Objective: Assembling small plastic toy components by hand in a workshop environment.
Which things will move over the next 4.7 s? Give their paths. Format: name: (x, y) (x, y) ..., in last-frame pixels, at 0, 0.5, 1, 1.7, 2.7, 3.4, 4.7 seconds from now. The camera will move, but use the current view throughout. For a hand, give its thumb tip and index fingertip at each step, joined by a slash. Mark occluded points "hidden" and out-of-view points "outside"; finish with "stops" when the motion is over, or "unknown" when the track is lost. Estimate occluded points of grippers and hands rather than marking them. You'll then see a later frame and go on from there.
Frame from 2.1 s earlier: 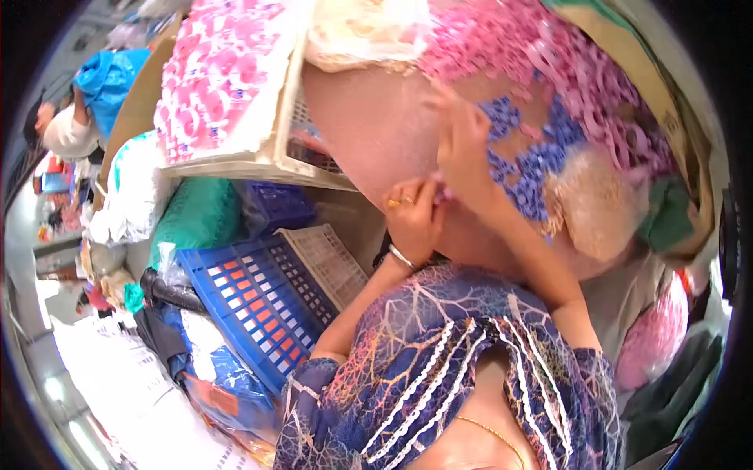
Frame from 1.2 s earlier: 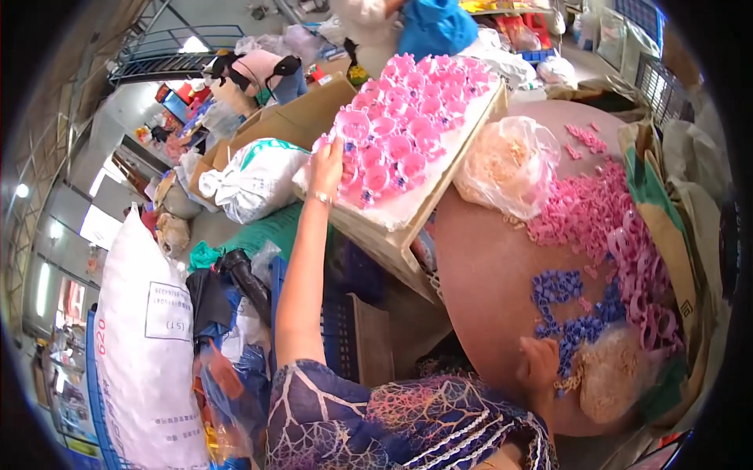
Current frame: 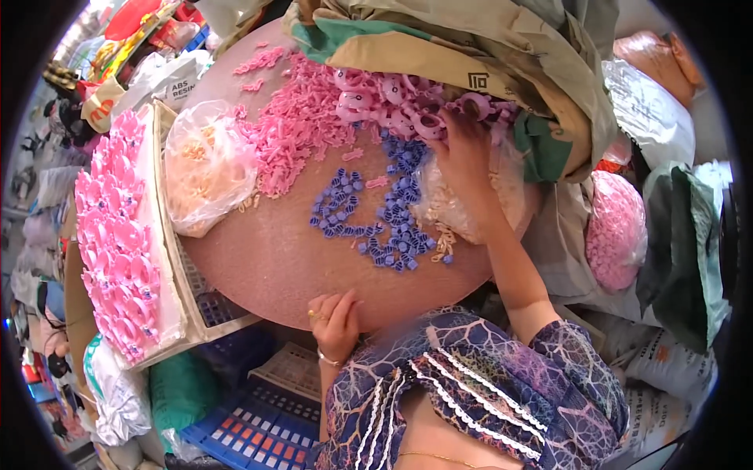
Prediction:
pink bear-shaped toy frame: hidden (441, 118) (326, 284) (325, 259) (324, 245) (325, 251) (326, 253)
left hand: (355, 301)/(352, 293) (356, 292)/(354, 283) (351, 279)/(307, 270) (293, 286)/(266, 270) (340, 274)/(299, 262) (339, 279)/(304, 273) (338, 283)/(309, 278)
right hand: (434, 141)/(443, 108) (432, 118)/(429, 111) (342, 283)/(326, 278) (352, 287)/(348, 279) (374, 224)/(362, 215) (338, 276)/(331, 259) (352, 281)/(331, 277)

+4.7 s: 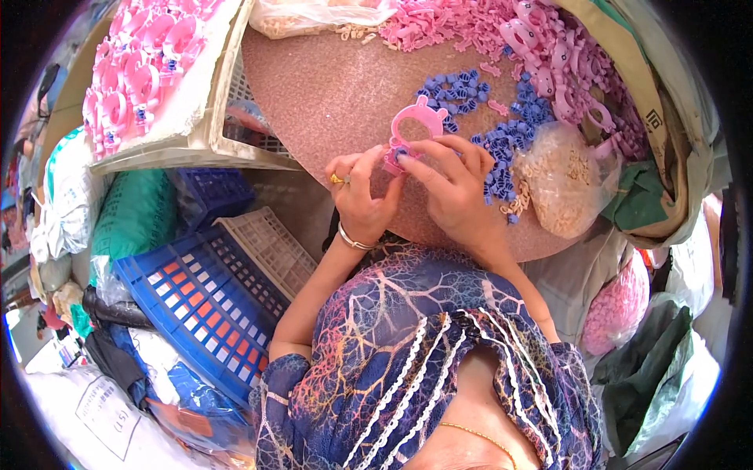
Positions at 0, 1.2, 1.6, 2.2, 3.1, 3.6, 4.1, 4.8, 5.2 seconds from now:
pink bear-shaped toy frame: (413, 134) (401, 142) (399, 149) (398, 140) (396, 144) (410, 125) (412, 141) stops
small blue striped plastic insert: (400, 154) (389, 160) (391, 168) (389, 158) (391, 163) (395, 163) (399, 164) stops
right hand: (421, 179)/(406, 161) (486, 140)/(485, 125) (510, 114)/(506, 100) (504, 112)/(492, 97) (399, 57)/(391, 48) (440, 131)/(433, 125) (407, 161)/(412, 152) (424, 167)/(430, 162) (406, 160)/(413, 158)

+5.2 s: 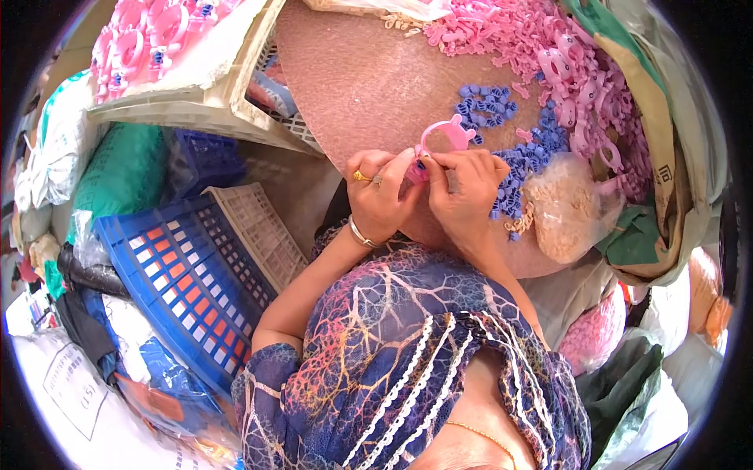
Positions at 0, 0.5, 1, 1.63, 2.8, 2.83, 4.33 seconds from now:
pink bear-shaped toy frame: (439, 146) (441, 144) (434, 146) (419, 148) (424, 145) (426, 147) (433, 153)
small blue striped plastic insert: (420, 166) (419, 165) (418, 165) (405, 167) (411, 164) (413, 165) (416, 173)
left hand: (418, 175)/(413, 150) (420, 173)/(418, 154) (417, 178)/(406, 149) (410, 181)/(392, 155) (414, 182)/(397, 154) (415, 183)/(400, 155) (422, 187)/(410, 175)
right hand: (426, 161)/(434, 160) (424, 162)/(437, 169) (430, 163)/(433, 136) (456, 163)/(451, 136) (539, 190)/(540, 183) (528, 188)/(531, 181) (427, 179)/(464, 178)

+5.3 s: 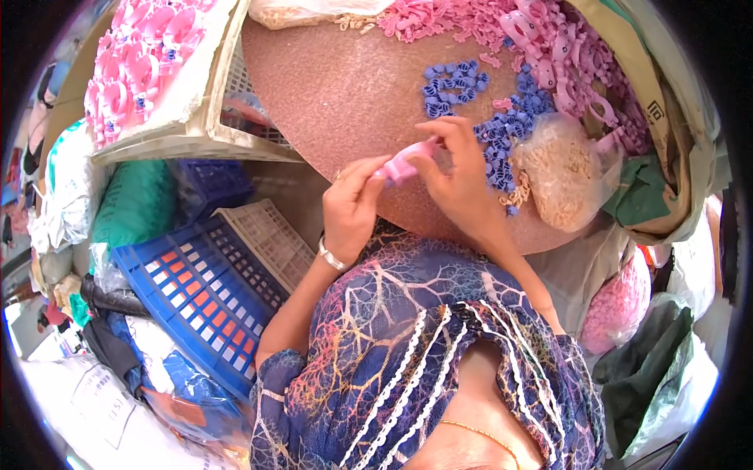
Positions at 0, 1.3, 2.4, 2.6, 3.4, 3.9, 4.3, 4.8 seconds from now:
pink bear-shaped toy frame: (407, 161) (370, 192) (400, 149) (401, 148) (404, 143) (408, 142) (406, 137) (410, 133)
small blue striped plastic insert: (388, 180) (366, 197) (388, 167) (389, 165) (396, 161) (397, 162) (394, 163) (390, 164)
small pink plastic clip: (502, 105) (502, 105) (480, 102) (472, 105) (431, 166) (417, 167) (414, 164) (412, 160)
left hand: (383, 177)/(386, 162) (381, 202)/(356, 175) (400, 170)/(381, 146) (398, 170)/(381, 146) (404, 169)/(386, 144) stops
right hand: (408, 154)/(424, 129) (372, 170)/(380, 163) (485, 110)/(486, 106) (477, 110)/(480, 102) (433, 172)/(427, 161) (422, 178)/(420, 157) (422, 168)/(420, 160) (413, 159)/(419, 150)

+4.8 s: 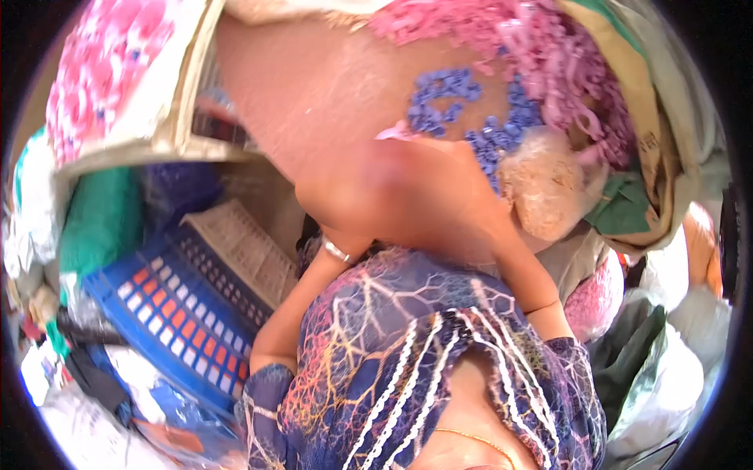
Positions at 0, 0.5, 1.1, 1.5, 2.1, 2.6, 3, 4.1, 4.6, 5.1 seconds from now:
pink bear-shaped toy frame: (394, 143) (379, 156) (375, 157) (379, 157) (386, 154) (391, 156) (390, 159) (68, 67) hidden hidden
small pink plastic clip: (484, 68) (484, 68) (484, 68) (479, 69) (393, 159) (375, 153) hidden hidden hidden hidden
left hand: (383, 182)/(372, 156) (374, 180)/(362, 156) (370, 178)/(356, 155) (374, 179)/(362, 157) (385, 178)/(372, 153) stops
right hand: (397, 172)/(403, 161) (555, 129)/(554, 115) (551, 129)/(552, 118) (483, 73)/(477, 66) (394, 162)/(392, 152) (386, 158)/(388, 148) (385, 147)/(386, 137) (483, 146)/(485, 138) (509, 152)/(512, 144) (556, 130)/(566, 122)

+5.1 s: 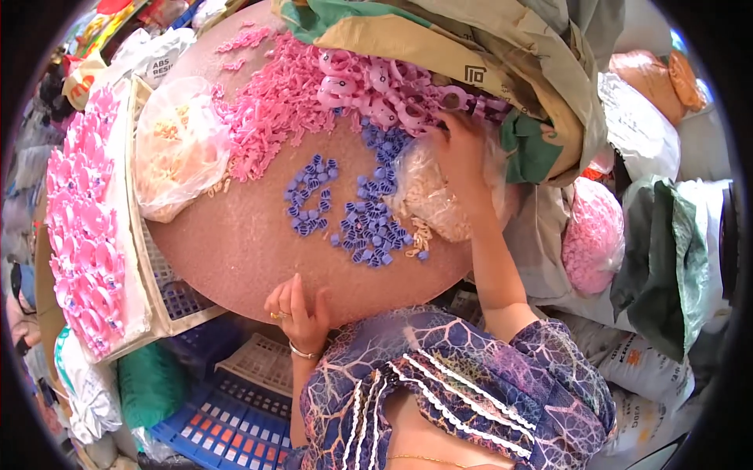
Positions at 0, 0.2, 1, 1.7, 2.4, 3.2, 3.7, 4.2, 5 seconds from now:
small blue striped plastic insert: hidden hidden (316, 204) (311, 273) (305, 280) (305, 281) (303, 278) (303, 283) (309, 279)
left hand: (321, 288)/(299, 276) (319, 286)/(296, 272) (336, 281)/(294, 269) (316, 275)/(290, 277) (318, 278)/(293, 281) (316, 278)/(297, 284) (322, 274)/(289, 273) (315, 278)/(288, 282) (322, 275)/(295, 274)
right hand: (432, 129)/(436, 114) (405, 127)/(410, 104) (329, 209)/(317, 197) (313, 283)/(309, 267) (316, 280)/(312, 271) (314, 275)/(320, 267) (391, 189)/(392, 183) (453, 179)/(449, 171) (418, 226)/(417, 219)

